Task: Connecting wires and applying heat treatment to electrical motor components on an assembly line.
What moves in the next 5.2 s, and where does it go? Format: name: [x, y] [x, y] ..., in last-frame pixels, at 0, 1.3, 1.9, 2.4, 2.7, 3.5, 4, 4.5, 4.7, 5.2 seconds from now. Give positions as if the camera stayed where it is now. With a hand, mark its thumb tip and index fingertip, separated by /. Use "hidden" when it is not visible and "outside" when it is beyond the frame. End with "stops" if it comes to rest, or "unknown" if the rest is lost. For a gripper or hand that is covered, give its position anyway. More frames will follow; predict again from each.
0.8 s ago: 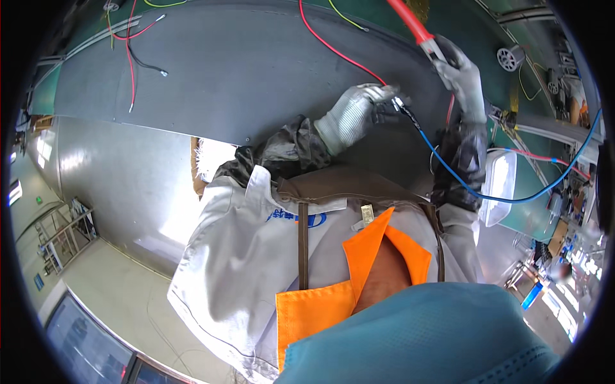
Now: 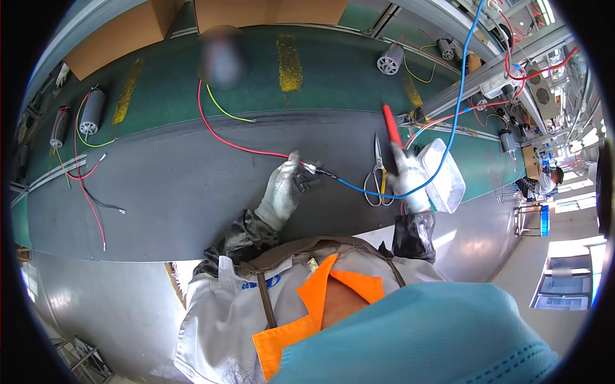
blue cable with metal tip: [438, 170] [440, 79] hidden hidden hidden hidden hidden hidden hidden hidden
red motor lead wire: [223, 140] [126, 187] stops
grey cylindrical motor with wires: [390, 60] [330, 93] [284, 203] [267, 197] [276, 195] [283, 222] [275, 219] [292, 210] [287, 208] [274, 208]
left hand: [296, 155]/[309, 159] [281, 139]/[281, 120] [264, 166]/[259, 158] [243, 157]/[228, 181] [244, 159]/[230, 185] [269, 185]/[250, 201] [260, 188]/[264, 192] [283, 184]/[283, 178] [272, 184]/[273, 180] [262, 183]/[262, 179]
right hand: [388, 176]/[394, 145] [333, 102]/[335, 94] [320, 184]/[315, 175] [317, 225]/[302, 215] [438, 157]/[442, 154] [315, 187]/[304, 178] [283, 186]/[277, 177] [309, 166]/[307, 148] [297, 164]/[291, 144] [282, 166]/[276, 144]

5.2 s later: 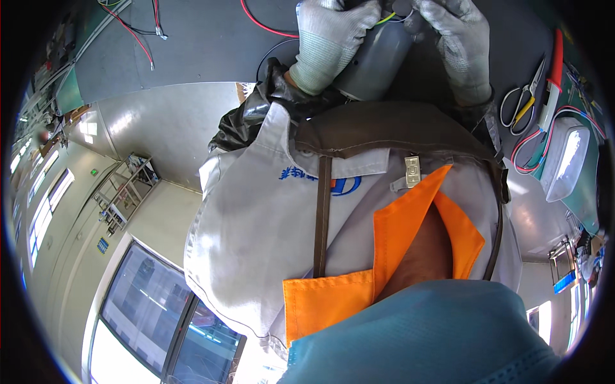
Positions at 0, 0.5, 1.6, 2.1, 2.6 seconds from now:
grey cylindrical motor with wires: [378, 58] [371, 53] [376, 51] [373, 55] [358, 60]
left hand: [372, 8]/[374, 2] outside outside outside [411, 8]/[405, 3]

